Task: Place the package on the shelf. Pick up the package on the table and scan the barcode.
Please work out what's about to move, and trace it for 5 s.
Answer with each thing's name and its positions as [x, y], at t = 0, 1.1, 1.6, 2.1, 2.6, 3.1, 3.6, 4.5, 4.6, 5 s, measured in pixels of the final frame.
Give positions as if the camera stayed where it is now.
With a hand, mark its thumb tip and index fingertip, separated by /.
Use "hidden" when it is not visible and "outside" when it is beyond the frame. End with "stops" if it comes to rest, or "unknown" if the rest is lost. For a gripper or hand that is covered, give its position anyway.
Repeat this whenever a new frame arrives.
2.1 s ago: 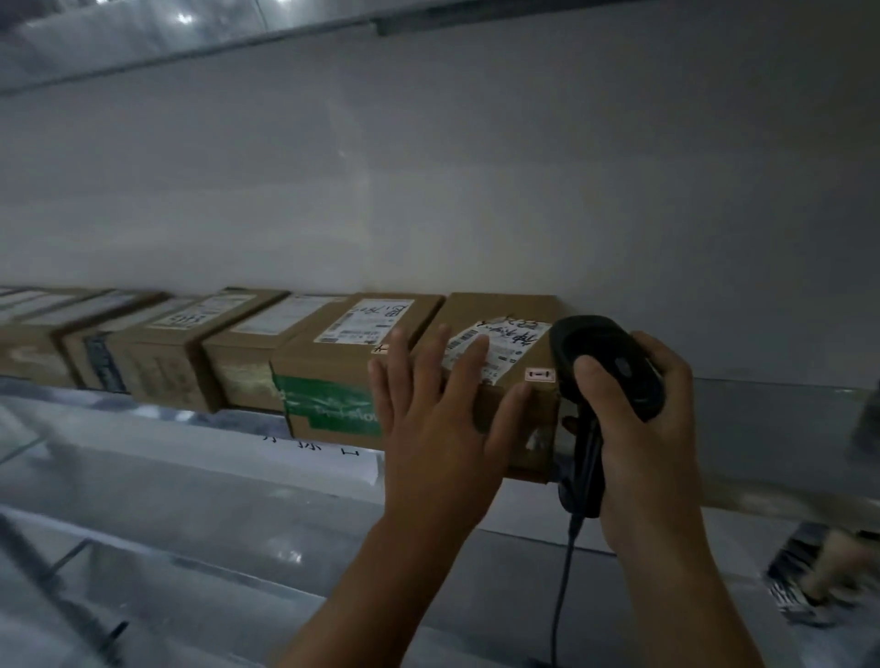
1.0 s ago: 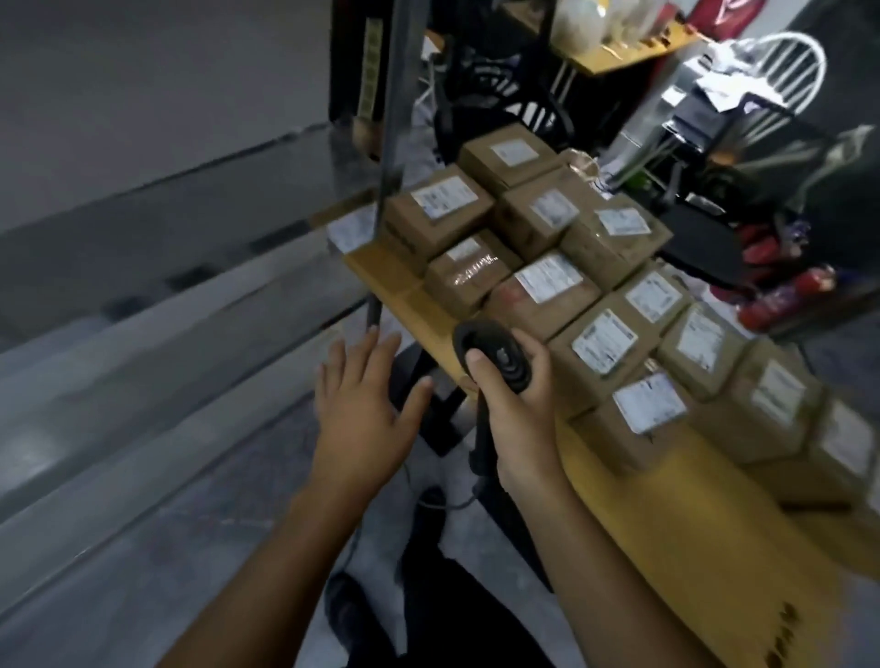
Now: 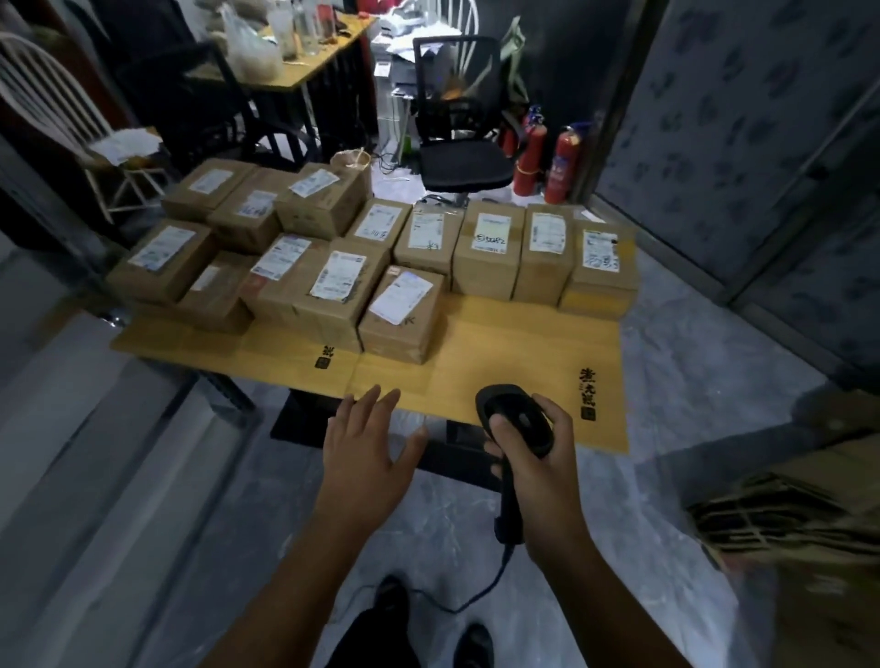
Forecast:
black handheld barcode scanner: [513, 430] [478, 333] [531, 328] [543, 323] [547, 321] [596, 299] [702, 229] [741, 257] [723, 275] [547, 317]
cardboard box with leaf print: [403, 311] [402, 300] [470, 340] [481, 346] [484, 346] [495, 318] [491, 242] [480, 312] [486, 346] [423, 378]
left hand: [419, 427]/[393, 393] [423, 309]/[410, 299] [484, 356]/[474, 332] [510, 352]/[438, 332] [508, 353]/[462, 338] [541, 337]/[456, 307] [582, 278]/[424, 253] [604, 316]/[464, 335] [608, 353]/[469, 383] [504, 390]/[384, 414]
right hand: [495, 416]/[530, 392] [464, 326]/[490, 315] [520, 319]/[543, 314] [533, 321]/[544, 311] [536, 315]/[546, 306] [583, 294]/[593, 264] [689, 220]/[690, 166] [773, 252]/[688, 209] [751, 272]/[684, 228] [537, 314]/[532, 275]

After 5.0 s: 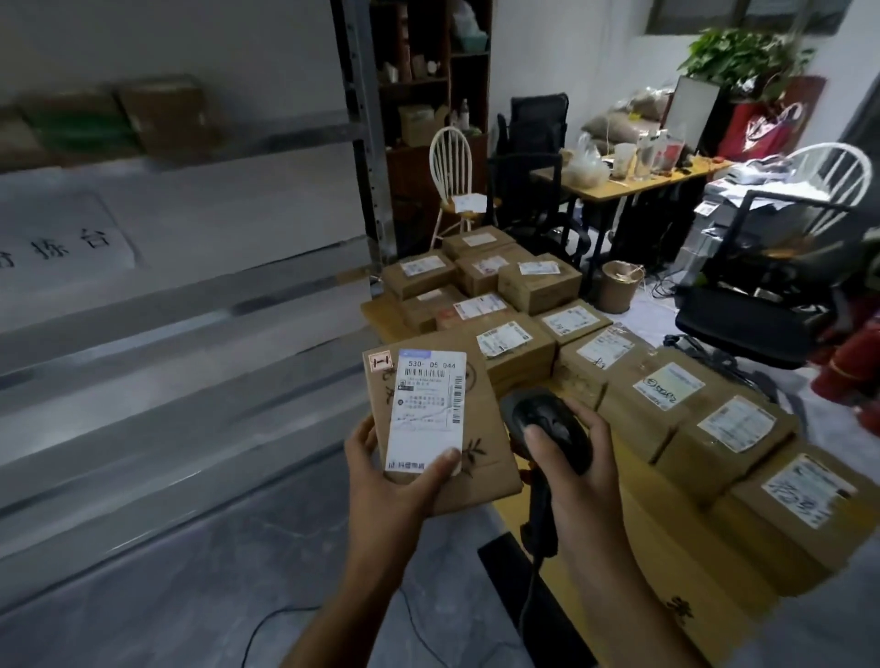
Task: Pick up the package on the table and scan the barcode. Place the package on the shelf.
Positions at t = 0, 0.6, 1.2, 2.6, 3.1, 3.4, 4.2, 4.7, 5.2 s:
black handheld barcode scanner: [546, 438] [384, 267] [311, 122] [291, 84] [324, 137] [370, 262] [489, 392] [512, 383] [523, 374]
cardboard box with leaf print: [440, 420] [326, 273] [253, 126] [243, 93] [242, 105] stops
tall cardboard box with white label and black scribble: [509, 348] [509, 348] [509, 348] [509, 348] [509, 348] [509, 348] [509, 348] [504, 349] [511, 380]
left hand: [459, 457]/[380, 409] [327, 297]/[285, 279] [257, 139]/[208, 121] [265, 98]/[245, 87] [281, 130]/[261, 108] [333, 263]/[332, 257] [452, 369]/[453, 358] [492, 339]/[499, 329] [495, 376]/[505, 360]
right hand: [533, 426]/[561, 398] [365, 262]/[400, 241] [296, 108]/[321, 102] [278, 74]/[294, 69] [312, 124]/[334, 122] [361, 251]/[386, 249] [483, 380]/[511, 384] [504, 368]/[532, 382] [517, 358]/[544, 379]

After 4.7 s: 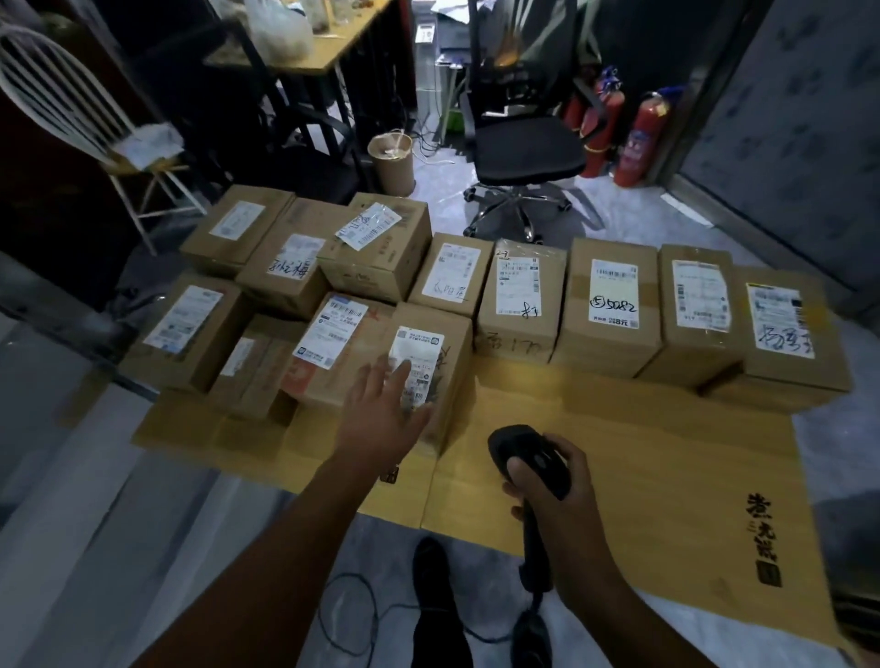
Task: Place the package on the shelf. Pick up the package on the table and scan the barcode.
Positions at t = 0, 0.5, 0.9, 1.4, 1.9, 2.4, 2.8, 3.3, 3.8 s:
black handheld barcode scanner: [529, 468] [511, 425] [517, 422] [552, 417] [620, 348] [651, 325] [589, 319] [240, 297] outside
tall cardboard box with white label and black scribble: [421, 375] [449, 399] [454, 398] [460, 402] [438, 279] [444, 213] [392, 229] [31, 302] outside
left hand: [429, 403]/[403, 361] [455, 435]/[440, 394] [463, 435]/[409, 377] [494, 463]/[441, 404] [501, 363]/[401, 295] [504, 311]/[380, 237] [471, 312]/[314, 252] [156, 389]/outside outside
right hand: [515, 466]/[538, 433] [494, 415]/[525, 401] [504, 414]/[534, 400] [539, 412]/[555, 387] [606, 346]/[609, 305] [634, 328]/[636, 284] [569, 323]/[583, 274] [217, 319]/[249, 224] outside

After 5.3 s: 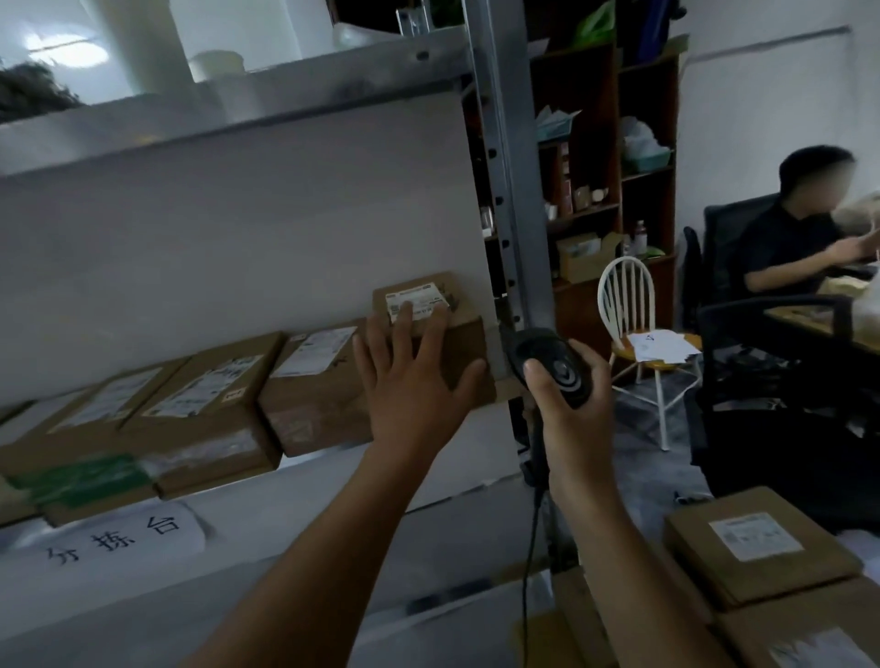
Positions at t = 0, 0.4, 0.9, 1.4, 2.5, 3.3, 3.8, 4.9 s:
black handheld barcode scanner: [547, 372] [647, 594] outside outside outside outside hidden hidden
tall cardboard box with white label and black scribble: [430, 337] [440, 368] stops
left hand: [479, 359]/[439, 304] [575, 575]/[550, 511] outside outside outside outside unknown
right hand: [530, 364]/[565, 342] [625, 574]/[670, 558] outside outside outside outside unknown

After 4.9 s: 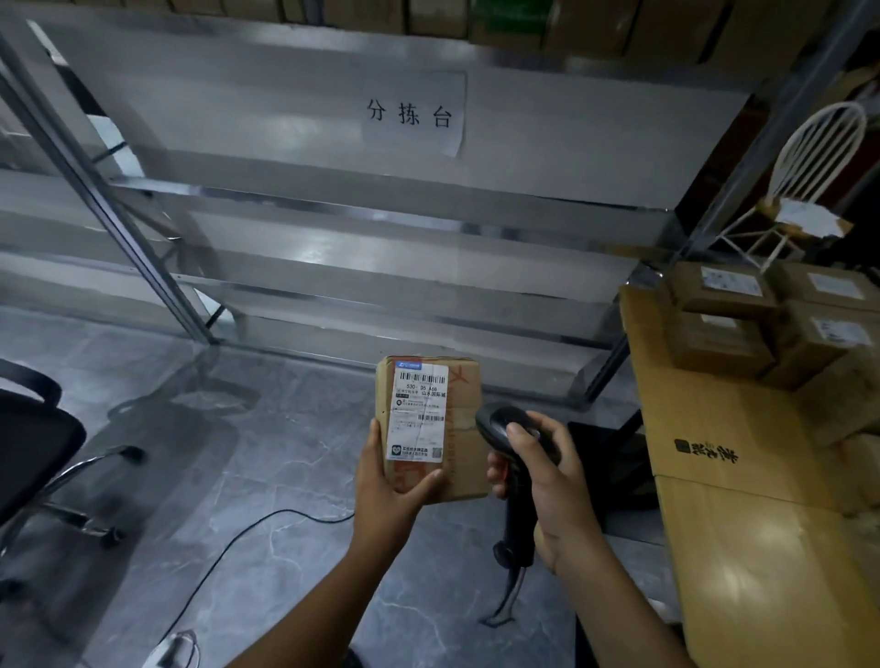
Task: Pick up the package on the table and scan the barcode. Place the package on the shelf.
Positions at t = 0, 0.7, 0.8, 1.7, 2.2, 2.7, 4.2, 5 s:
black handheld barcode scanner: [517, 443] [329, 369] [322, 362] [187, 184] [115, 139] [128, 131] [150, 124] [235, 226]
cardboard box with red print: [432, 427] [254, 368] [254, 362] [112, 170] [54, 132] [74, 114] [88, 114] hidden
left hand: [449, 474]/[381, 417] [274, 416]/[235, 378] [272, 406]/[237, 376] [132, 203]/[94, 194] [73, 162]/[46, 154] [87, 138]/[64, 127] [123, 128]/[134, 131] [226, 209]/[277, 210]
right hand: [505, 429]/[517, 415] [309, 365]/[347, 346] [301, 356]/[339, 340] [171, 177]/[201, 173] [98, 132]/[129, 130] [112, 120]/[144, 126] [143, 119]/[163, 118] [227, 212]/[259, 229]

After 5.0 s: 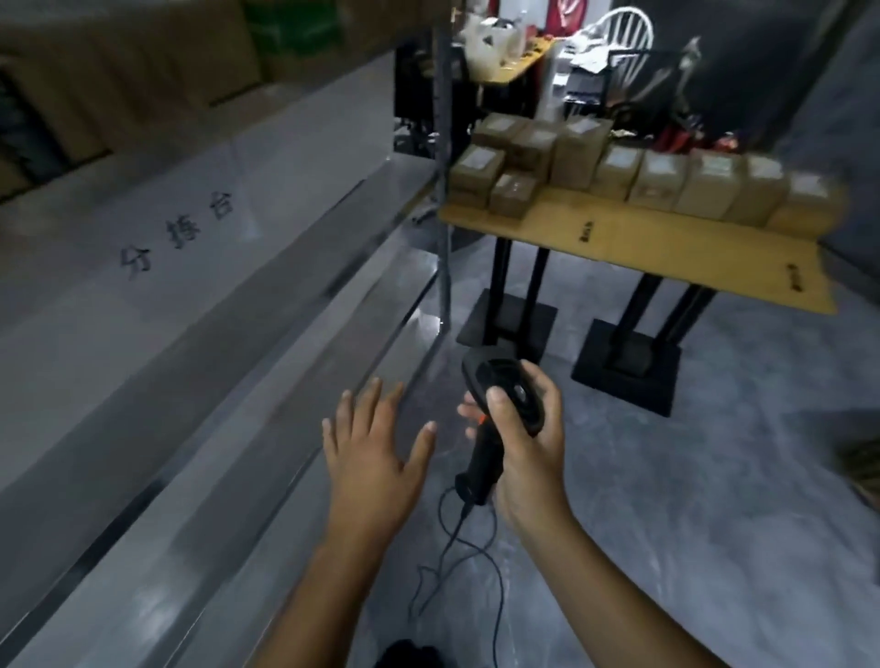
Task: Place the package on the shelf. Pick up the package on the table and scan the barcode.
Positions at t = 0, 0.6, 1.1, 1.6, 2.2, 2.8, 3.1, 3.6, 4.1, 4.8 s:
black handheld barcode scanner: [502, 395] [617, 256] [624, 209] [617, 157] [580, 146] [573, 175] [581, 187] [600, 180] [657, 159] [630, 185]
small cardboard box with clear tape and narrow label: [513, 191] [513, 191] [513, 191] [513, 191] [514, 186] [551, 202] [549, 212] [563, 204] [607, 194] [568, 240]
left hand: [430, 424]/[399, 383] [557, 249]/[531, 238] [577, 203]/[555, 201] [573, 175]/[544, 183] [531, 184]/[519, 181] [555, 197]/[556, 195] [555, 201]/[529, 198] [572, 194]/[548, 186] [627, 185]/[603, 169] [596, 233]/[559, 215]
right hand: [489, 393]/[513, 365] [603, 250]/[625, 245] [610, 204]/[630, 201] [610, 148]/[618, 153] [573, 141]/[583, 145] [563, 170]/[578, 173] [572, 182]/[587, 185] [594, 174]/[603, 180] [652, 155]/[655, 156] [628, 194]/[620, 180]

